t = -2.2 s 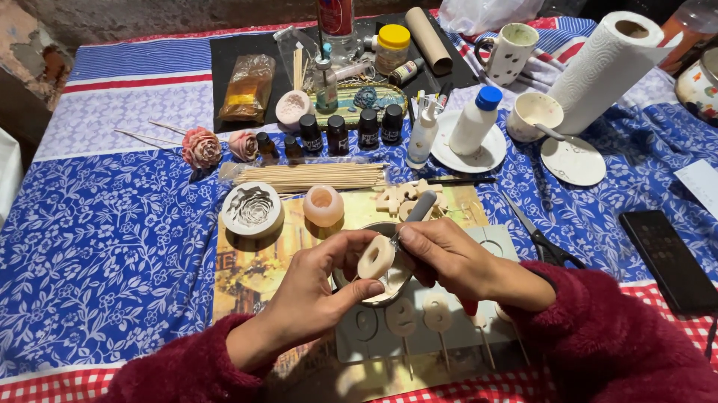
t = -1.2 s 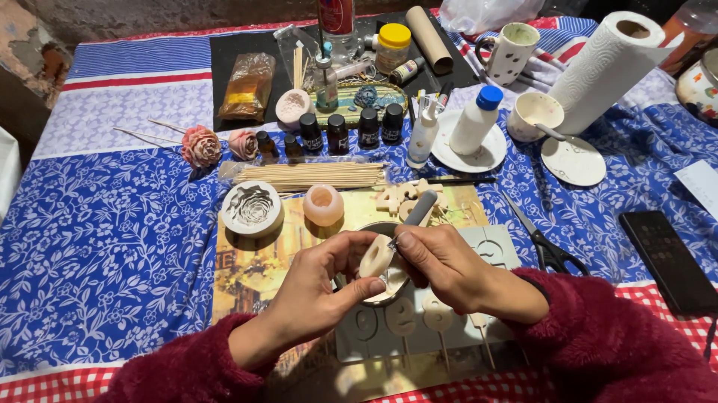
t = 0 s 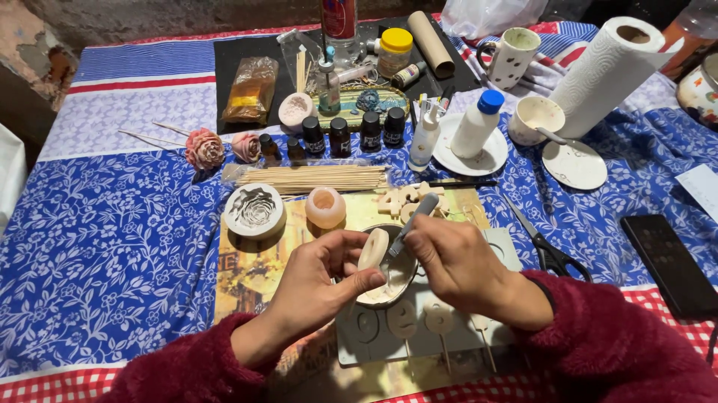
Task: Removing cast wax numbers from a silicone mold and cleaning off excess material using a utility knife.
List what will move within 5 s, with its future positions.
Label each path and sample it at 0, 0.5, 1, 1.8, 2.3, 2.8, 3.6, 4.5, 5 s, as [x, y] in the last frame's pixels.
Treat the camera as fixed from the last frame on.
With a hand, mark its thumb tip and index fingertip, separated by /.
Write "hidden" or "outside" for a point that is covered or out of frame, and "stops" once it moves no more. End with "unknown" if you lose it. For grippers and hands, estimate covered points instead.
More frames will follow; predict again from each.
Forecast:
wax number zero on a stick: [374, 251] [373, 250] [377, 255] [377, 257] [375, 260] [367, 255] [376, 258] [381, 264] [384, 269]
red utility knife: [438, 260] [438, 257] [442, 254] [440, 262] [444, 258] [443, 251] [451, 249] [439, 270] [448, 284]
left hand: [379, 276]/[378, 244] [380, 275]/[378, 249] [387, 282]/[385, 234] [387, 284]/[381, 242] [373, 280]/[389, 246] [362, 261]/[372, 255] [381, 269]/[376, 237] stops
right hand: [408, 238]/[423, 249] [400, 243]/[417, 248] [399, 239]/[418, 244] [393, 259]/[415, 261] [405, 233]/[418, 237] [408, 229]/[423, 245] [418, 250]/[431, 256] [406, 238]/[428, 268] [404, 239]/[426, 276]

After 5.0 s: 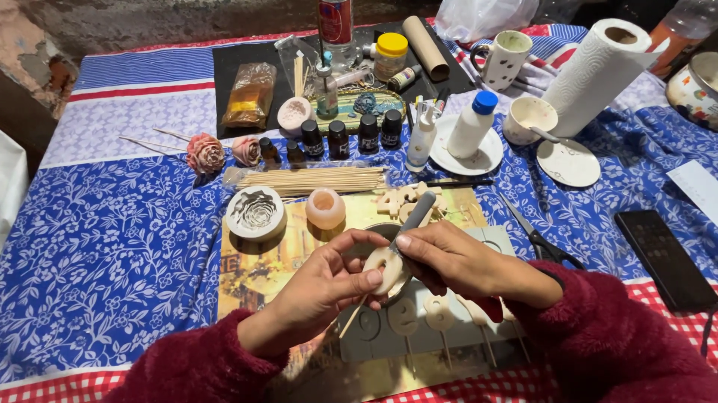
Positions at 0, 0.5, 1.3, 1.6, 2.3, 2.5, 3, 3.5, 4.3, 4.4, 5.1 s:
wax number zero on a stick: [383, 269] [383, 269] [382, 271] [375, 260] [353, 247] [358, 247] [361, 244] [373, 235] [396, 214] [428, 185] [418, 210]
red utility knife: [447, 282] [447, 282] [446, 285] [448, 263] [440, 283] [431, 296] [445, 302] [453, 307] [476, 275] [500, 260] [478, 223]
left hand: [376, 272]/[385, 247] [377, 273]/[386, 247] [375, 272]/[385, 247] [370, 266]/[378, 240] [362, 256]/[350, 227] [364, 258]/[352, 224] [373, 274]/[364, 208] [356, 257]/[366, 222] [371, 266]/[378, 251] [367, 258]/[382, 234] [391, 280]/[382, 236]
right hand: [402, 238]/[424, 275] [401, 239]/[423, 276] [400, 242]/[424, 280] [413, 232]/[428, 260] [401, 291]/[400, 286] [389, 314]/[392, 308] [392, 296]/[391, 302] [399, 288]/[394, 300] [422, 270]/[415, 280] [449, 246]/[440, 255] [451, 232]/[454, 240]

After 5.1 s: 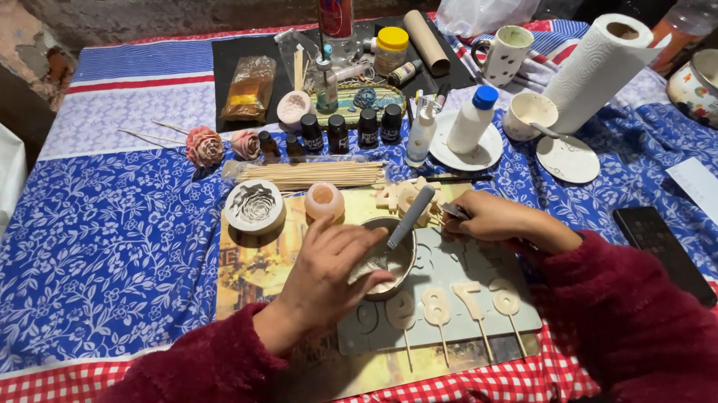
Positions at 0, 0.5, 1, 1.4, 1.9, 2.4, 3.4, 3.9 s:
red utility knife: [476, 219] [493, 216] [473, 269] [429, 277] [427, 290] [417, 298] [415, 299] [427, 309]
metal pot with wax and a spoon: [378, 259] [372, 260] [271, 260] [266, 273] [257, 274] stops
left hand: [388, 276]/[379, 232] [391, 297]/[370, 206] [297, 286]/[256, 211] [304, 306]/[262, 250] [361, 319]/[333, 324] [362, 301]/[344, 301] [372, 300]/[374, 285] [370, 294]/[368, 278]
right hand: [449, 229]/[452, 236] [462, 221]/[476, 221] [454, 279]/[452, 272] [404, 288]/[411, 274] [407, 300]/[405, 288] [383, 313]/[380, 291] [385, 312]/[384, 294] [381, 298]/[381, 289]

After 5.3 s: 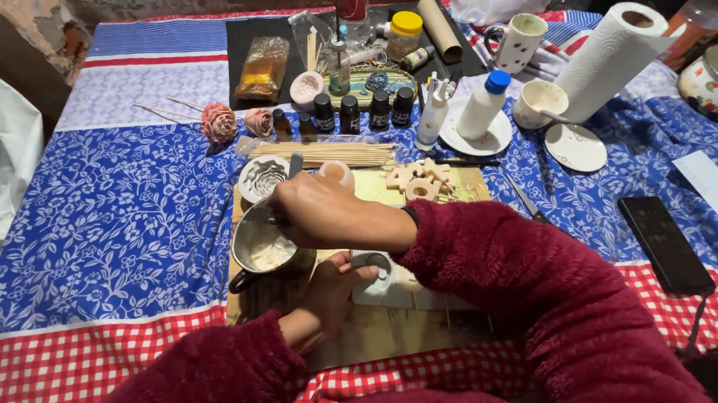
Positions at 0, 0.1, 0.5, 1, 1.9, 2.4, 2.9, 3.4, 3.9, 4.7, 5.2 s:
red utility knife: [309, 218] [310, 218] [393, 236] [445, 273] [442, 272] [375, 228] [322, 219] [439, 273] [430, 274] [420, 278] [352, 220]
left hand: [373, 272]/[373, 260] [375, 273]/[375, 259] [375, 282]/[375, 256] [379, 277]/[381, 257] [375, 273]/[374, 255] [370, 272]/[372, 261] [372, 305]/[372, 262] [377, 272]/[381, 250] [381, 275]/[379, 253] [374, 268]/[376, 253] [372, 270]/[378, 252]
right hand: [293, 225]/[282, 216] [290, 223]/[277, 215] [369, 247]/[372, 236] [389, 277]/[400, 273] [395, 268]/[399, 273] [346, 240]/[345, 237] [312, 232]/[313, 220] [405, 287]/[401, 270] [399, 280]/[398, 267] [394, 283]/[395, 268] [328, 238]/[330, 221]

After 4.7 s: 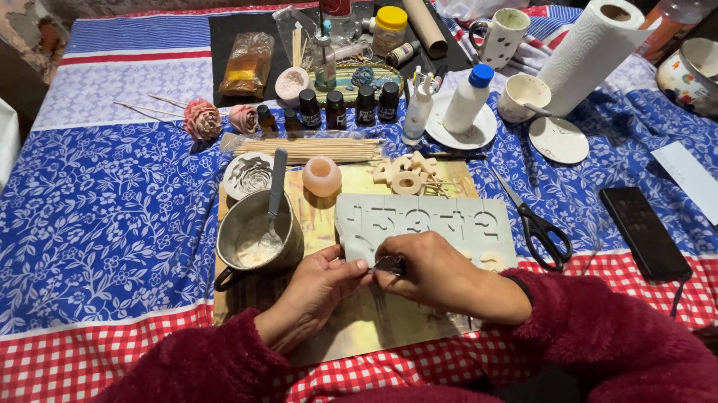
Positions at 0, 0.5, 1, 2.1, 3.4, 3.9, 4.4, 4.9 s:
red utility knife: [406, 269] [337, 212] [311, 201] [451, 211] [422, 230] [333, 199] [297, 202] [440, 218]
gray silicone number mold: [425, 244] [425, 247] [422, 248] [429, 251] [424, 261] [421, 261] [420, 264] [412, 245]
left hand: [361, 261]/[364, 246] [359, 262]/[366, 245] [359, 265]/[365, 262] [360, 244]/[367, 220] [371, 242]/[372, 230] [365, 243]/[364, 235] [372, 249]/[371, 227] [358, 234]/[364, 217]
right hand: [381, 274]/[381, 260] [313, 231]/[315, 213] [301, 212]/[290, 200] [422, 218]/[424, 211] [392, 241]/[389, 227] [316, 205]/[301, 192] [259, 222]/[276, 202] [410, 231]/[419, 222]

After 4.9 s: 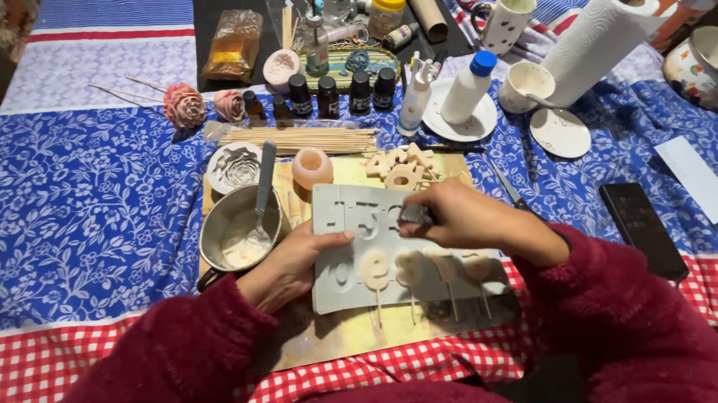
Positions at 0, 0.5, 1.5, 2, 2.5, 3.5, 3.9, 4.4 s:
red utility knife: [435, 219] [439, 254] [449, 265] [449, 267] [448, 267] [442, 273] stops
wax number nine on a stick: [376, 270] [376, 270] [405, 260] stops
left hand: [350, 235]/[357, 216] [364, 270]/[368, 251] [372, 261]/[380, 244] [372, 266]/[378, 247] [368, 270]/[373, 246] [380, 258]/[382, 247] [375, 261]/[380, 251] [388, 270]/[387, 253]
right hand: [404, 232]/[413, 223] [405, 286]/[412, 263] [397, 271]/[406, 262] [400, 271]/[404, 260] [404, 272]/[404, 265] [396, 278]/[400, 262] [390, 272]/[398, 266] [390, 281]/[405, 270]

